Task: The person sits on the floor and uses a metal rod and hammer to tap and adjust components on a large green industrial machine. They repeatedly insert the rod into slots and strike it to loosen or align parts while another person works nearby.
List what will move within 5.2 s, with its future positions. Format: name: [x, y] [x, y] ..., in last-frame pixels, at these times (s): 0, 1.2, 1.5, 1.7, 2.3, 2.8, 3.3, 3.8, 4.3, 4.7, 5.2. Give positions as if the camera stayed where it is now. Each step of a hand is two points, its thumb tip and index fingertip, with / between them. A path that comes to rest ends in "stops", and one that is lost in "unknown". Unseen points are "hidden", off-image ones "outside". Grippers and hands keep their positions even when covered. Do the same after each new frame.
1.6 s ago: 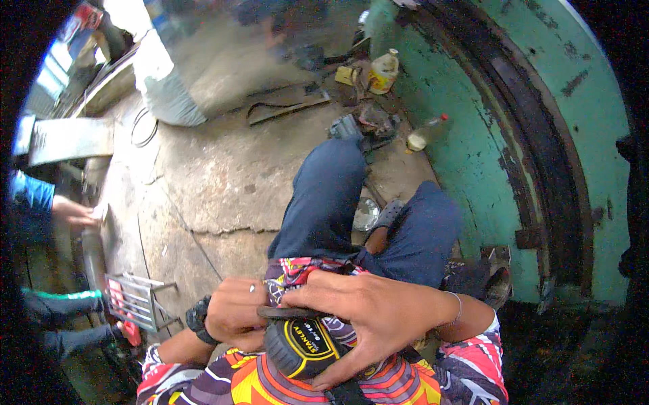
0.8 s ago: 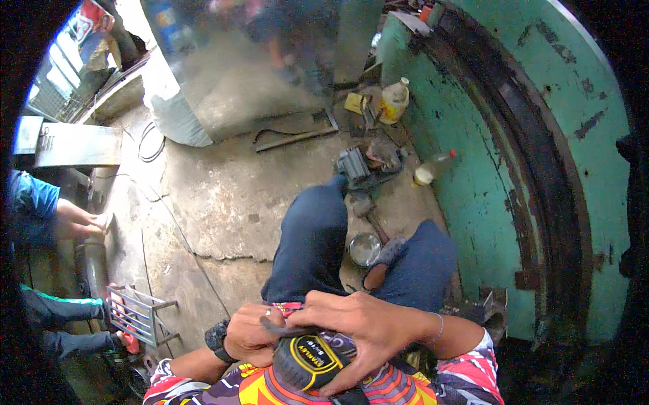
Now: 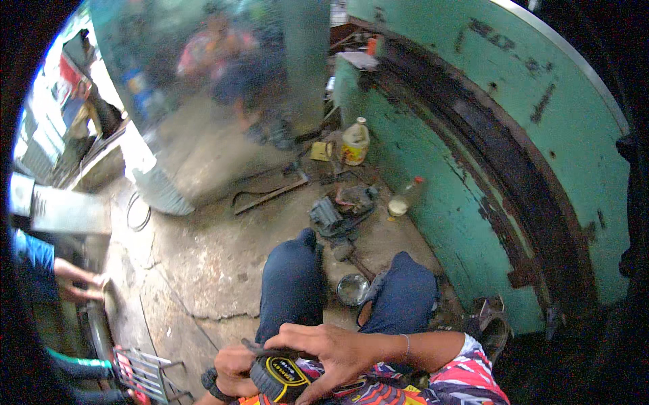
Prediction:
black and yellow tape measure: [281, 378] [334, 360] [341, 360] [335, 376] hidden hidden hidden hidden hidden hidden hidden
dark metal hex key: [274, 351] [315, 333] [319, 336] [354, 334] [430, 123] [452, 106] [452, 102] [450, 98] [452, 104] [447, 96] [444, 99]
left hand: [269, 378]/[262, 370] [305, 368]/[296, 363] [312, 370]/[302, 363] [301, 382]/[303, 370] [433, 126]/[427, 109] [432, 104]/[437, 94] [434, 109]/[440, 99] [437, 104]/[442, 92] [451, 108]/[445, 108] [438, 100]/[437, 95] [440, 97]/[439, 88]
right hand: outside/[267, 348] [363, 379]/[319, 335] [370, 373]/[324, 338] [367, 359]/[336, 331] [436, 137]/[434, 125] [467, 118]/[458, 111] [466, 100]/[459, 93] [464, 98]/[457, 91] [466, 98]/[458, 95] [455, 102]/[458, 93] [452, 111]/[453, 105]

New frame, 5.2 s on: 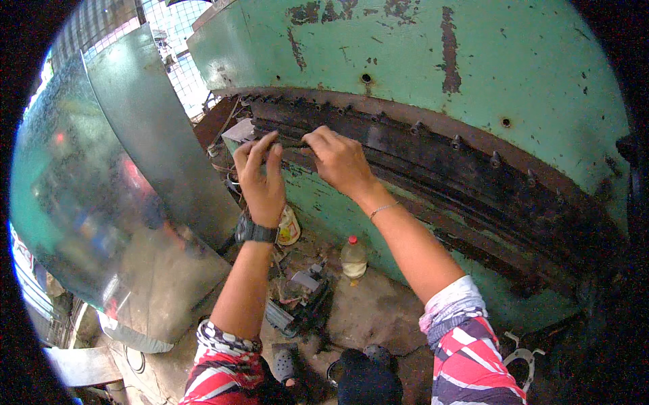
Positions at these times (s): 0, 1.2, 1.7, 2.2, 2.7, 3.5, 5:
dark metal hex key: [292, 144] [334, 137] [336, 135] [336, 133] [342, 126] [293, 110] [322, 119]
left hand: [279, 148]/[273, 136] [335, 116]/[333, 111] [338, 109]/[328, 112] [336, 110]/[328, 112] [287, 266]/[286, 252] [358, 352]/[359, 339] [351, 359]/[355, 347]
right hand: [315, 149]/[312, 142] [327, 143]/[328, 143] [337, 139]/[340, 154] [335, 138]/[339, 153] [346, 131]/[360, 142] [300, 113]/[317, 107] [317, 119]/[318, 122]

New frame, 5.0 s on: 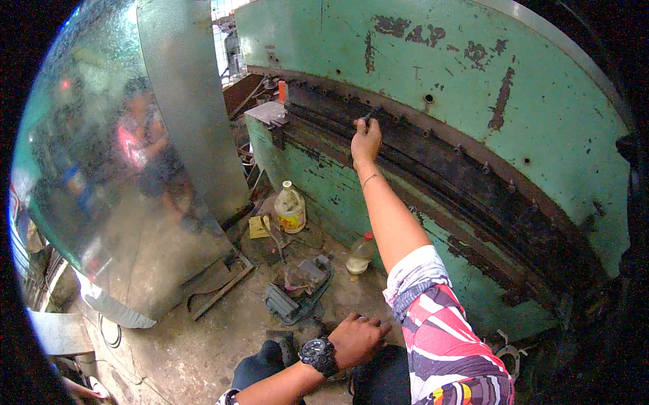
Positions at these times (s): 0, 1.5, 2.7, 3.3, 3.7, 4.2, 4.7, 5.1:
dark metal hex key: [367, 122] [366, 129] [350, 134] [355, 113] [339, 110] stops
left hand: [377, 343]/[380, 332] [372, 347]/[379, 334] [374, 345]/[372, 338] [367, 344]/[373, 328] [368, 343]/[373, 330] [366, 345]/[371, 331] [362, 348]/[371, 332] [372, 344]/[374, 337]
right hand: [363, 120]/[362, 123] [366, 124]/[366, 136] [348, 120]/[347, 125] [349, 112]/[349, 116] [339, 110]/[341, 112] [342, 111]/[344, 114] [341, 109]/[344, 111] [355, 112]/[356, 112]

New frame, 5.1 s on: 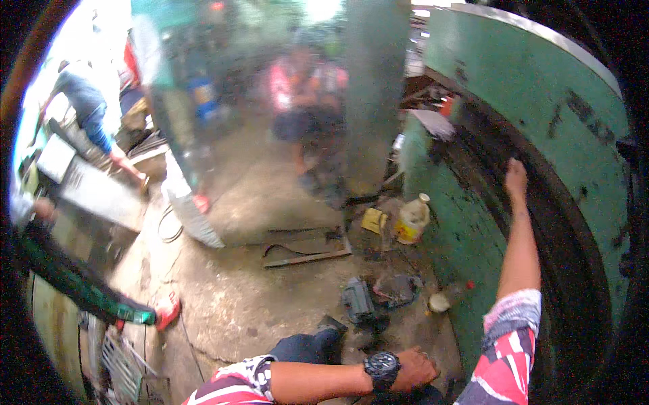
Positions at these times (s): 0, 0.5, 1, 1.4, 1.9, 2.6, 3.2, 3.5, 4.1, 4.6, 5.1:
dark metal hex key: [501, 152] [497, 154] [484, 141] [471, 136] [478, 137] [481, 137] [483, 135] [482, 137] [497, 138] [396, 81] [396, 81]
left hand: [420, 379]/[425, 374] [417, 368]/[424, 359] [411, 367]/[425, 358] [397, 362]/[409, 354] [402, 357]/[422, 344] [403, 355]/[419, 346] [408, 352]/[418, 347] [406, 354]/[418, 349] [409, 357]/[419, 349] [385, 343]/[400, 334] [309, 301]/[318, 290]
right hand: [511, 160]/[511, 161] [495, 157]/[504, 158] [482, 142]/[484, 143] [473, 141]/[474, 145] [479, 140]/[481, 142] [483, 140]/[484, 141] [486, 139]/[487, 139] [488, 142]/[495, 153] [502, 144]/[510, 139] [489, 155]/[504, 137] [541, 381]/[553, 369]

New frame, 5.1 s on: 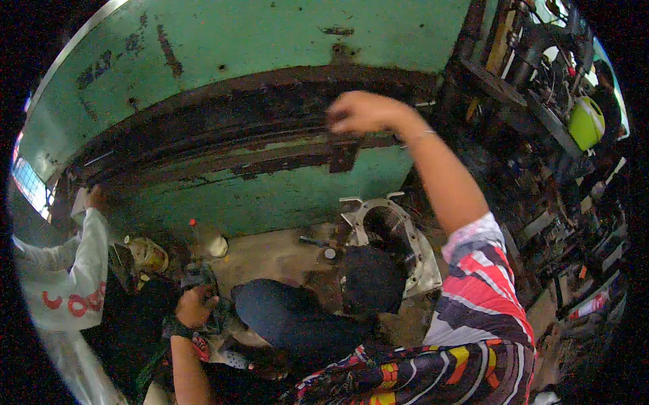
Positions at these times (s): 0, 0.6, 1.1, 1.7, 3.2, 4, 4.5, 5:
long metal hex key: hidden hidden [369, 166] [401, 100] [417, 99] [376, 99] [375, 96] [374, 80]
left hand: [216, 301]/[210, 293] [202, 258]/[198, 250] [205, 267]/[201, 256] [209, 255]/[206, 246] [214, 280]/[210, 270] [224, 276]/[220, 267] [227, 279]/[221, 271] [231, 283]/[224, 276]
right hand: [334, 132]/[334, 123] [369, 132]/[369, 133] [362, 140]/[362, 141] [374, 104]/[373, 106] [424, 93]/[421, 96] [399, 78]/[381, 83] [394, 76]/[379, 82] [371, 60]/[368, 81]

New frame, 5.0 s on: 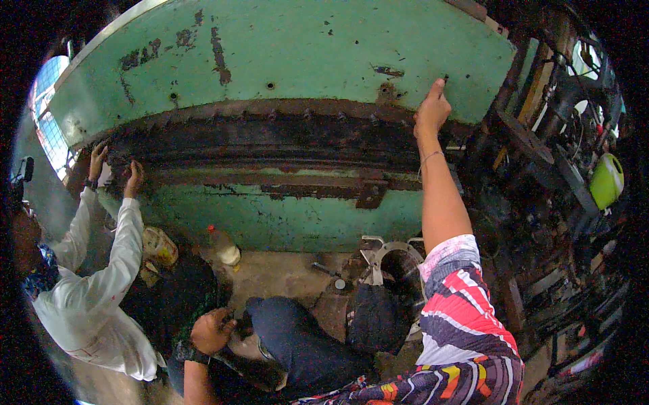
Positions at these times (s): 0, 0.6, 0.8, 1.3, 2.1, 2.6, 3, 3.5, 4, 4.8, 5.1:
long metal hex key: [434, 103] [444, 112] [443, 109] [421, 119] [378, 140] [401, 146] [371, 97] [359, 91] [351, 75] [325, 59] hidden
left hand: [235, 326]/[229, 315] [240, 323]/[235, 312] [241, 322]/[239, 311] [424, 91]/[451, 86] [267, 194]/[264, 167] [275, 270]/[276, 254] [280, 270]/[282, 256] [283, 268]/[285, 253] [287, 270]/[288, 257] [253, 175]/[253, 147] [342, 57]/[355, 43]
right hand: [434, 77]/[426, 103] [452, 93]/[437, 107] [436, 91]/[434, 103] [398, 85]/[403, 82] [352, 152]/[365, 146] [365, 162]/[380, 154] [387, 69]/[369, 91] [384, 64]/[366, 80] [358, 55]/[347, 73] [315, 49]/[317, 65] [320, 69]/[329, 58]

